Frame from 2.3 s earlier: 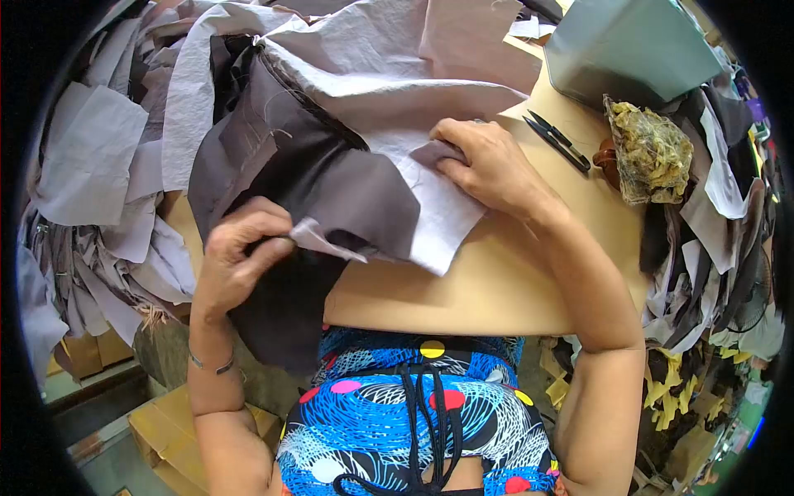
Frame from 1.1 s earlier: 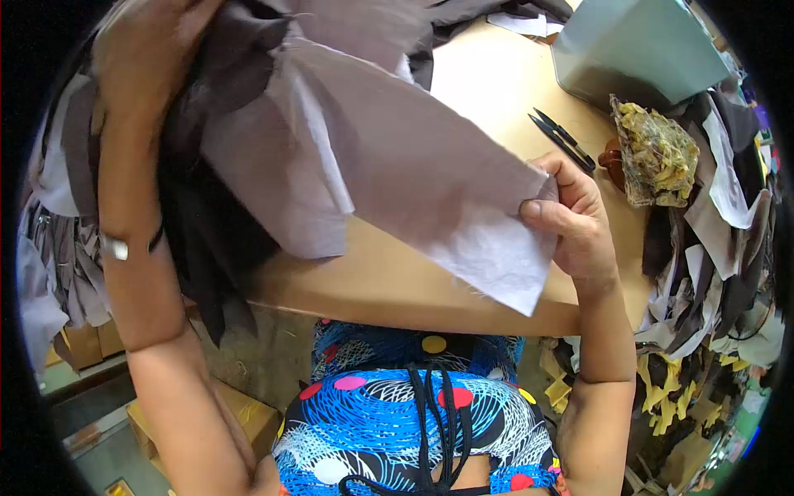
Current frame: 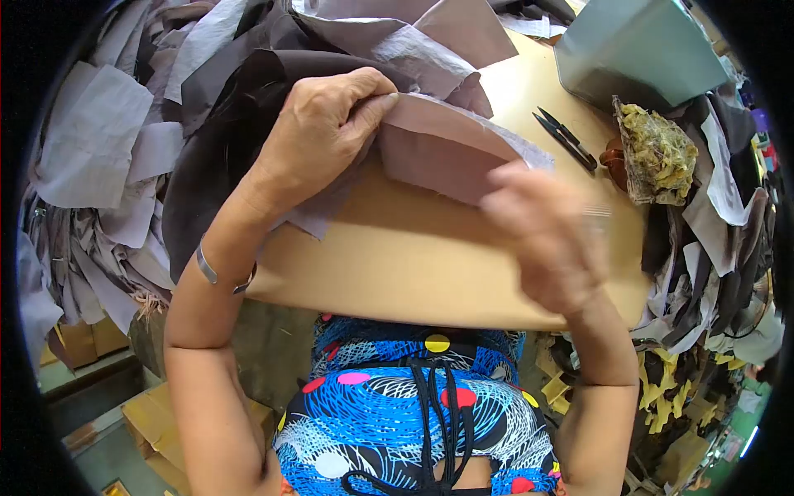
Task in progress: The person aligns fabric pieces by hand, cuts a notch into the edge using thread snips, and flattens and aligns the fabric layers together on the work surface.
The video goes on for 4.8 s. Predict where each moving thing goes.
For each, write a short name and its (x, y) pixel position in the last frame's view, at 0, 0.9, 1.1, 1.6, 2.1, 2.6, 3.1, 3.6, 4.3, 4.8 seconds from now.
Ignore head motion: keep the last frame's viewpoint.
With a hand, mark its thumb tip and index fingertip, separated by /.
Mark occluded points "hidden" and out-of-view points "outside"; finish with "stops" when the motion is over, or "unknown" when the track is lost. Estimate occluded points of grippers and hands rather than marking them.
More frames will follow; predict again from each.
lilac and dark gray sewn fabric piece: (360, 81) (374, 137) (378, 134) (372, 136) (388, 98) (389, 139) (383, 139) (381, 147) (391, 157) (393, 165)
left hand: (390, 100)/(387, 94) (374, 206)/(377, 197) (375, 210)/(384, 198) (364, 216)/(387, 207) (412, 193)/(423, 128) (363, 170)/(385, 138) (357, 189)/(375, 166) (435, 282)/(448, 238) (449, 273)/(463, 255) (446, 274)/(453, 256)
right hand: (511, 219)/(492, 196) (403, 209)/(399, 185) (450, 199)/(433, 128) (451, 145)/(439, 128) (445, 145)/(439, 115) (441, 139)/(429, 106) (429, 135)/(419, 101) (466, 155)/(473, 123) (485, 177)/(473, 143) (488, 183)/(476, 160)

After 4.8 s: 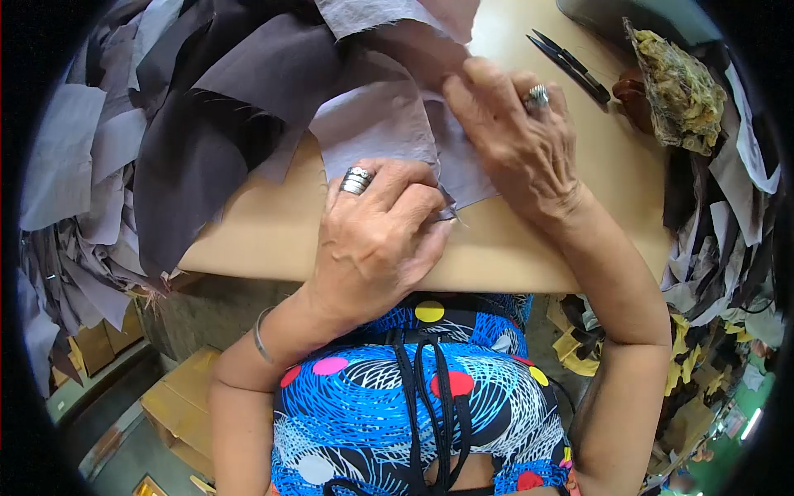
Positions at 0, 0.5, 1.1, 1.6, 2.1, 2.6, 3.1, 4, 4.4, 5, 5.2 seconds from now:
lilac and dark gray sewn fabric piece: (347, 99) (343, 99) (348, 97) (341, 99) (344, 100) (339, 101) (332, 104) (351, 81) (345, 85) stops
black thread snips: (571, 68) (571, 68) (571, 68) (571, 68) (571, 68) (571, 68) (571, 68) (571, 68) (559, 56) (553, 78) (554, 78)
left hand: (429, 228)/(434, 205) (435, 221)/(436, 208) (430, 224)/(430, 219) (430, 219)/(427, 213) (432, 218)/(427, 217) (437, 207)/(427, 196) (424, 173)/(427, 149) (425, 204)/(479, 185) (432, 221)/(478, 201) (437, 219)/(472, 182) (439, 220)/(472, 181)
right hand: (473, 111)/(455, 83) (470, 216)/(470, 205) (459, 214)/(465, 207) (461, 215)/(469, 212) (457, 209)/(464, 200) (460, 211)/(467, 204) (460, 211)/(467, 204) (497, 189)/(503, 186) (561, 79)/(564, 50) (548, 92)/(558, 64) (510, 134)/(507, 85)

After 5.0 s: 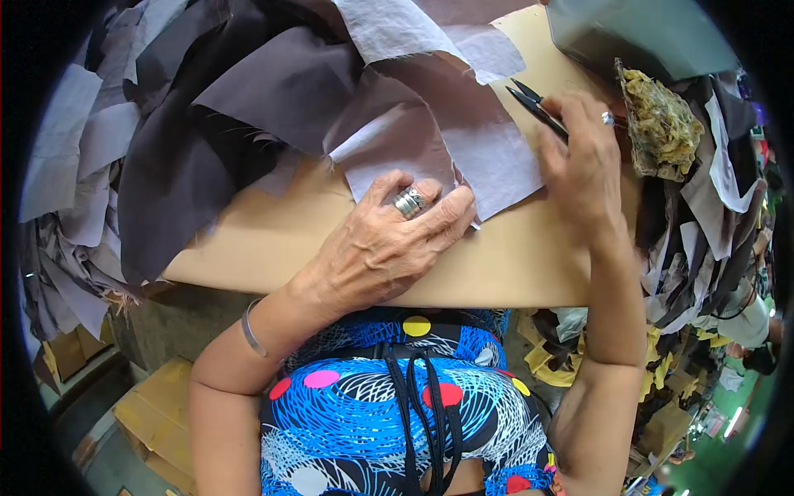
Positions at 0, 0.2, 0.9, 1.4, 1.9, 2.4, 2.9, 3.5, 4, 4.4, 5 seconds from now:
lilac and dark gray sewn fabric piece: (354, 107) (351, 108) (356, 114) (357, 118) (360, 118) (347, 121) (342, 124) (337, 126) (337, 127) (333, 127) (322, 130)
black thread snips: (546, 114) (548, 116) (548, 116) (548, 116) (545, 115) (614, 159) (503, 222) (493, 209) (493, 208) (466, 184) (427, 154)
left hand: (431, 240)/(466, 207) (433, 242)/(465, 206) (437, 242)/(467, 205) (441, 243)/(472, 209) (433, 276)/(473, 246) (446, 280)/(478, 242) (460, 289)/(481, 249) (459, 289)/(488, 247) (460, 289)/(488, 250) (460, 293)/(478, 264) (459, 296)/(476, 267)
right hand: (538, 126)/(551, 101) (502, 163)/(505, 119) (513, 170)/(513, 114) (515, 170)/(509, 119) (544, 129)/(555, 96) (615, 164)/(610, 132) (509, 237)/(497, 186) (511, 224)/(497, 182) (510, 222)/(498, 180) (488, 204)/(472, 160) (454, 176)/(441, 134)

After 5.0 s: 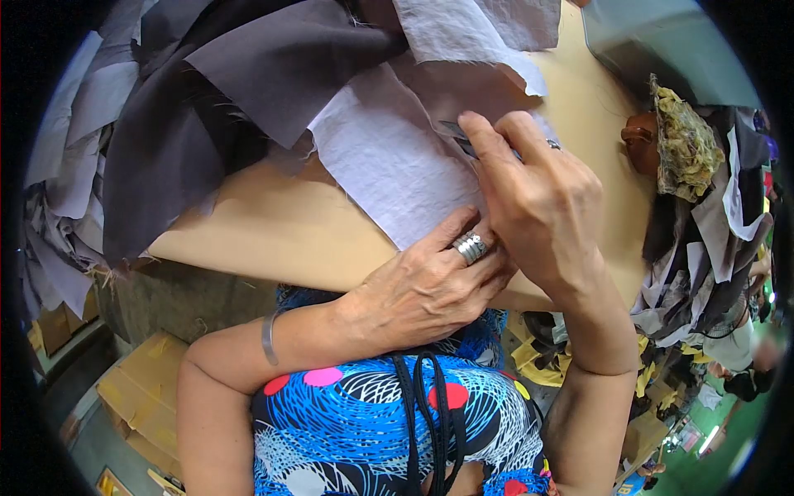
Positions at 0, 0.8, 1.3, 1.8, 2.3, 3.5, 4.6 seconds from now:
lilac and dark gray sewn fabric piece: (347, 99) (343, 100) (354, 99) (352, 102) (352, 100) (389, 47) (413, 51)
black thread snips: (466, 140) (403, 4) (507, 152) (477, 137) (427, 73) (591, 107) (600, 122)
left hand: (475, 294)/(495, 265) (481, 290)/(514, 254) (477, 285)/(508, 246) (477, 288)/(503, 256) (477, 284)/(508, 252) (424, 178)/(447, 152) (450, 1)/outside
right hand: (488, 167)/(481, 121) (448, 18)/(437, 7) (532, 173)/(509, 123) (508, 162)/(481, 114) (457, 93)/(425, 52) (580, 114)/(590, 87) (500, 105)/(528, 58)

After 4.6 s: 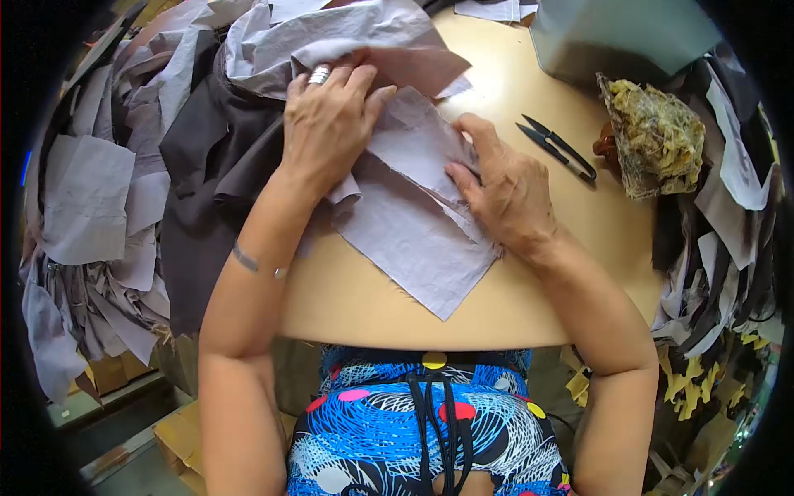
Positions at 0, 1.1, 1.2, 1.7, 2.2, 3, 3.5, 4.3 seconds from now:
lilac and dark gray sewn fabric piece: (360, 155) (366, 168) stops
left hand: (384, 91)/(369, 70) (432, 277)/(453, 257) (435, 278)/(455, 257) (431, 272)/(455, 252) (440, 272)/(459, 256) (426, 259)/(456, 251) (439, 268)/(460, 256) (419, 252)/(426, 237)
right hand: (454, 170)/(461, 119) (470, 162)/(488, 159) (470, 162)/(488, 159) (469, 165)/(487, 159) (472, 163)/(490, 158) (463, 155)/(481, 151) (464, 156)/(482, 151) (454, 145)/(474, 142)

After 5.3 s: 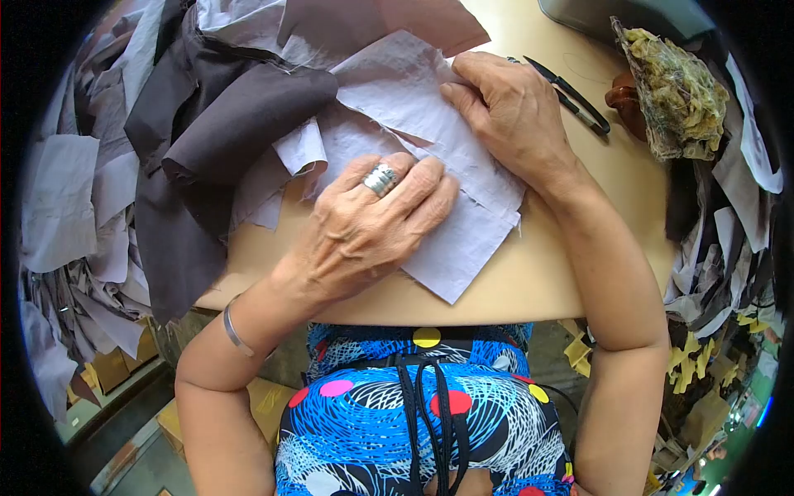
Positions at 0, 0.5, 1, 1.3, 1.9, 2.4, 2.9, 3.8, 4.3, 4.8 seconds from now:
lilac and dark gray sewn fabric piece: (341, 120) (333, 125) (339, 122) (339, 123) (325, 123) (327, 119) stops
left hand: (412, 213)/(450, 183) (385, 198)/(404, 170) (388, 195)/(395, 177) (389, 205)/(420, 188) (394, 201)/(412, 186) (371, 181)/(380, 171) (380, 192)/(400, 173) (363, 173)/(376, 155) (349, 180)/(375, 157) (359, 173)/(375, 160)
right hand: (445, 88)/(464, 77) (439, 86)/(461, 80) (445, 81)/(463, 78) (445, 83)/(464, 78) (425, 74)/(449, 67) (406, 65)/(429, 61) (403, 62)/(434, 59) (413, 66)/(438, 62) (414, 68)/(440, 68) (420, 61)/(445, 68)

